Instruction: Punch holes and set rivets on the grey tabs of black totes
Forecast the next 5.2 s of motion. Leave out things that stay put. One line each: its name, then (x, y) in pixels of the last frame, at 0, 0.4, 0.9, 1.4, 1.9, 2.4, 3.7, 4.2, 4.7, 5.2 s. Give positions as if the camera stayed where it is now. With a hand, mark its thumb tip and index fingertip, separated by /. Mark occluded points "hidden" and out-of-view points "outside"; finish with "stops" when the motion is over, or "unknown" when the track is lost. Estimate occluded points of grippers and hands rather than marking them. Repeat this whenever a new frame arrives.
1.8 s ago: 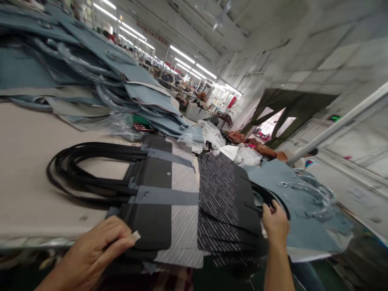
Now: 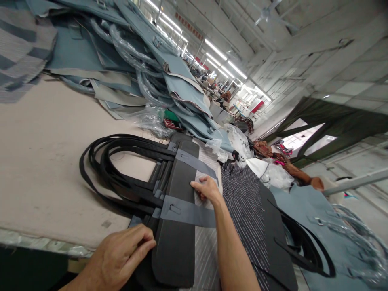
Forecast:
black and grey tote panel: (191, 212) (192, 204) (238, 214) (264, 228) (267, 243) (267, 243) (267, 243) (267, 243) hidden hidden
black and grey tote panel: hidden hidden (187, 212) (187, 212) (187, 212) (187, 212) (190, 208) (226, 223) (258, 229) (264, 238)
strip of small stickers: hidden (152, 243) (154, 256) (156, 274) outside hidden hidden hidden (159, 282) outside
right hand: (192, 183)/(197, 181) (151, 203)/(154, 195) (281, 197)/(263, 193) (327, 259)/(321, 262) outside (185, 220)/(182, 220) (136, 215)/(149, 195) (236, 192)/(234, 192) (317, 250)/(321, 253) outside

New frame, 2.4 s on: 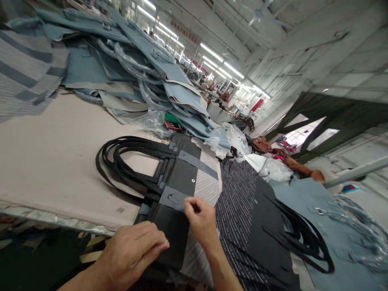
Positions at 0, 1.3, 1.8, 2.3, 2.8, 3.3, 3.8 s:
black and grey tote panel: (188, 194) (191, 198) (222, 206) (255, 216) (258, 220) stops
strip of small stickers: hidden hidden hidden (166, 249) (166, 261) (166, 239) (157, 224)
left hand: (163, 236)/(161, 243) (149, 234)/(155, 236) unknown
right hand: (186, 204)/(183, 205) (144, 203)/(154, 186) (228, 177)/(227, 179) (308, 230)/(313, 233) (178, 267)/(170, 264) (176, 238)/(169, 244) (194, 178)/(195, 183)

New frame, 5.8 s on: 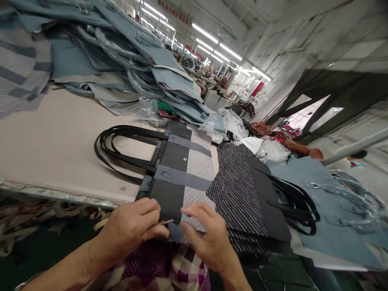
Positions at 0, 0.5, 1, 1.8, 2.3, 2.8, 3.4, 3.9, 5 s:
black and grey tote panel: (183, 178) (183, 178) (183, 178) (184, 172) (228, 168) (251, 193) stops
black and grey tote panel: hidden hidden hidden hidden (186, 179) (186, 179) (186, 179) (186, 179) (189, 171)
strip of small stickers: (166, 221) (159, 207) (156, 205) (152, 202) hidden hidden (155, 218) hidden hidden
left hand: (168, 230)/(152, 227) (154, 212)/(154, 220) (152, 197)/(151, 202) (150, 203)/(155, 204) unknown
right hand: (189, 220)/(184, 213) (170, 205)/(165, 209) (184, 157)/(186, 161) (147, 172)/(150, 167) (249, 153)/(242, 155) (294, 201)/(295, 204) (166, 221)/(158, 225) (189, 160)/(188, 164) (161, 161)/(160, 162)

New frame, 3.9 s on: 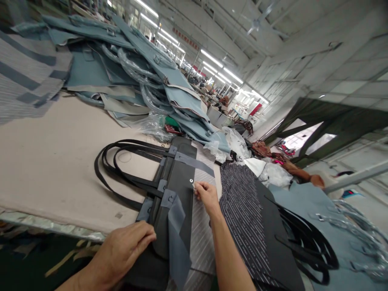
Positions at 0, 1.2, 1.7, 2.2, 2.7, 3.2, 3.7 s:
black and grey tote panel: (189, 206) (194, 197) (249, 205) (252, 221) (257, 221) stops
strip of small stickers: hidden hidden hidden (168, 263) (149, 260) hidden hidden
left hand: (155, 235)/(152, 243) (144, 249)/(144, 255) unknown
right hand: (194, 183)/(192, 187) (166, 184)/(164, 185) (304, 197)/(292, 201) (286, 236)/(284, 230) (161, 264)/(153, 272) (185, 182)/(183, 186) (183, 168)/(184, 172)

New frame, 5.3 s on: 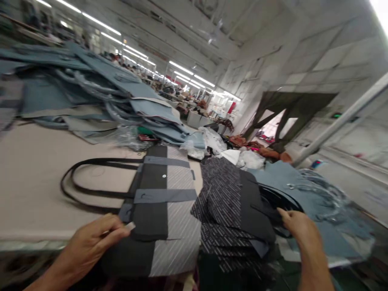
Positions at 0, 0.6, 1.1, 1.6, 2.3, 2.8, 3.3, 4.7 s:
black and grey tote panel: (165, 196) (165, 196) (165, 196) (165, 196) (160, 193) (209, 175) (232, 195) (221, 196)
strip of small stickers: (130, 226) (121, 250) hidden hidden hidden hidden (127, 239) hidden
left hand: (127, 227)/(117, 237) (124, 252)/(111, 259) (119, 229)/(117, 236) (113, 227)/(117, 229) unknown
right hand: (270, 205)/(277, 215) (130, 248)/(122, 256) (158, 188)/(158, 193) (159, 176)/(162, 178) (110, 199)/(120, 195) (235, 160)/(228, 163) (261, 203)/(265, 200) (153, 186)/(154, 188)

